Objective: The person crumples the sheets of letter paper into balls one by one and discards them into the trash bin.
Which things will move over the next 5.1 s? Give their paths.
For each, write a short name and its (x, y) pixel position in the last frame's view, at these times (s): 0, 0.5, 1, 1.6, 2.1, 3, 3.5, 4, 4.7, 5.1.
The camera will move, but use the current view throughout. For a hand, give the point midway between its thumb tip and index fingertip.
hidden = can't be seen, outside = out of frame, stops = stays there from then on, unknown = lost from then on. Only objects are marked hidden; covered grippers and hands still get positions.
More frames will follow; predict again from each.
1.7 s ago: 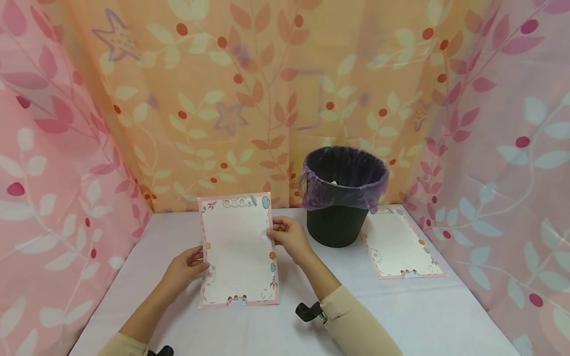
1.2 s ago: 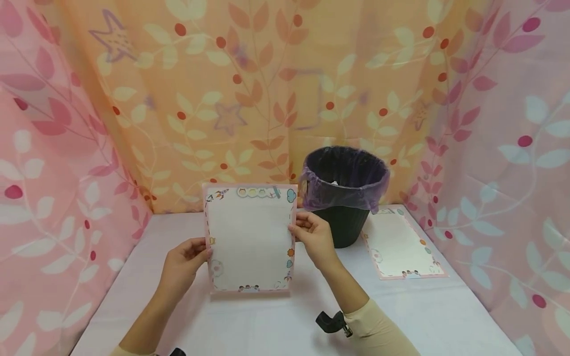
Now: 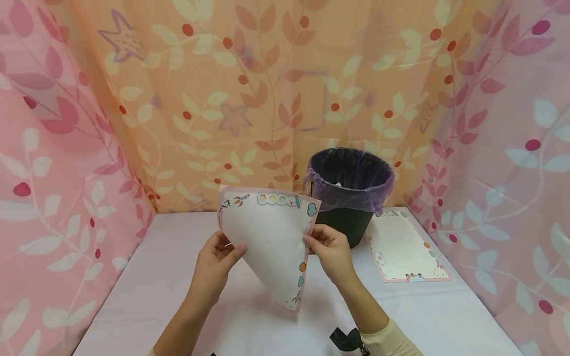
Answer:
letter paper with pink border: (271, 241) (261, 241) (275, 240) (285, 263) (264, 252) (278, 238) (257, 241) (264, 252) (274, 256) (275, 264)
left hand: (240, 239) (233, 234) (241, 235) (282, 268) (262, 252) (282, 265) (264, 251) (267, 258) (272, 260) (269, 270)
right hand: (302, 237) (290, 245) (289, 254) (278, 264) (286, 251) (291, 248) (275, 267) (279, 261) (279, 269) (280, 267)

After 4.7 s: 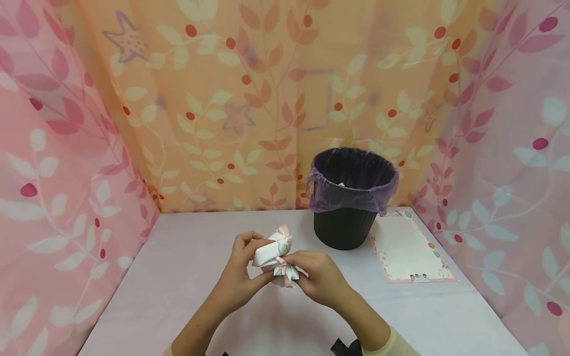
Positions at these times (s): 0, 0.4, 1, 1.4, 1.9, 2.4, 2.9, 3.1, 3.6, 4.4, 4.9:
letter paper with pink border: (277, 256) (279, 265) (284, 272) (291, 269) (284, 266) (282, 262) (284, 262) (281, 260) (281, 262) (283, 259) (284, 258)
right hand: (283, 270) (283, 267) (279, 276) (289, 260) (285, 257) (284, 264) (288, 272) (283, 269) (286, 268) stops

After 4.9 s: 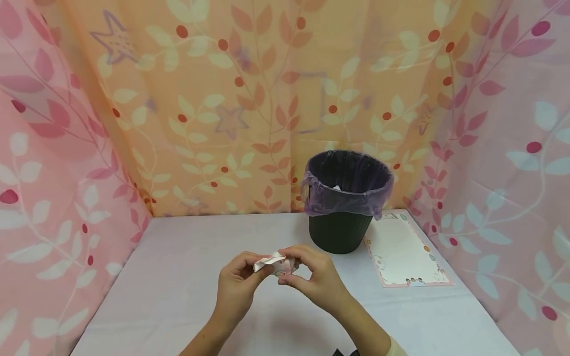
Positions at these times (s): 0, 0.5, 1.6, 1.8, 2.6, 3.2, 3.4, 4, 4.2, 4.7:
letter paper with pink border: (277, 264) (281, 264) (279, 269) (284, 268) (277, 266) (281, 268) (286, 271) (303, 257) (312, 253) (330, 250)
left hand: (270, 269) (272, 269) (274, 276) (278, 274) (273, 268) (273, 271) (278, 274) (291, 247) (292, 222) (304, 179)
right hand: (278, 270) (284, 271) (279, 269) (282, 269) (278, 269) (276, 273) (281, 277) (308, 262) (319, 259) (336, 256)

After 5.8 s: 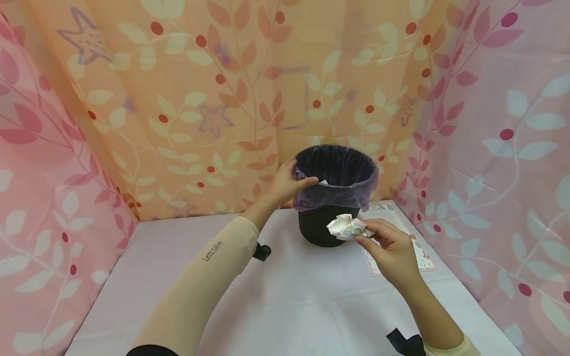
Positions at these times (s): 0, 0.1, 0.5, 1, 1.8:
letter paper with pink border: (346, 227) (351, 222) (366, 186) (360, 143) (336, 134)
right hand: (357, 235) (362, 228) (378, 193) (370, 143) (343, 130)

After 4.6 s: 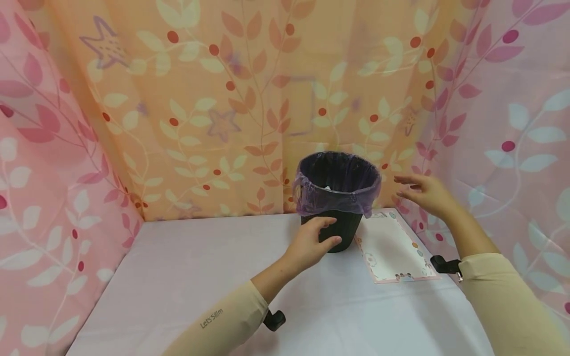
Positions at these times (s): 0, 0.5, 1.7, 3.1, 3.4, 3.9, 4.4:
letter paper with pink border: (393, 247) (393, 247) (393, 247) (389, 266) (387, 270) (385, 283) (373, 294)
left hand: (338, 231) (368, 256) (374, 273) (360, 286) (359, 285) (353, 295) (332, 305)
right hand: (397, 186) (399, 203) (397, 228) (407, 268) (408, 276) (411, 281) (403, 286)

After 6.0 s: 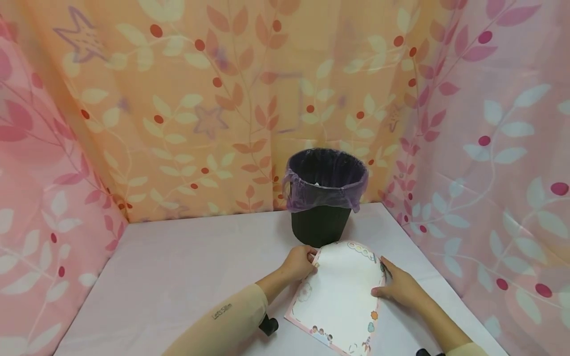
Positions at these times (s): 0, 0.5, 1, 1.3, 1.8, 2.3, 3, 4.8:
letter paper with pink border: (341, 294) (345, 285) (348, 271) (338, 259) (298, 256) (268, 253) (270, 246) (251, 261)
left hand: (316, 265) (317, 262) (315, 251) (301, 246) (258, 250) (227, 250) (225, 248) unknown
right hand: (377, 276) (385, 266) (380, 276) (372, 265) (335, 252) (308, 249) (306, 247) (268, 289)

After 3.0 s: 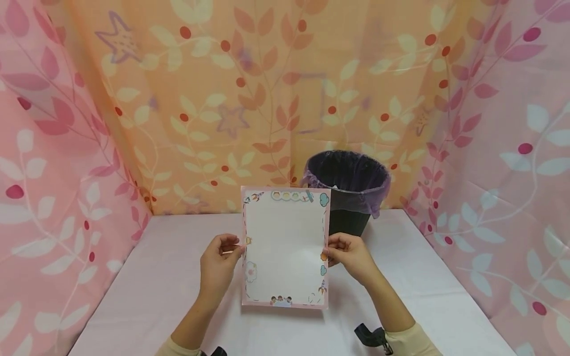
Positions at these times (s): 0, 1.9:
letter paper with pink border: (285, 247) (266, 260)
right hand: (322, 250) (282, 290)

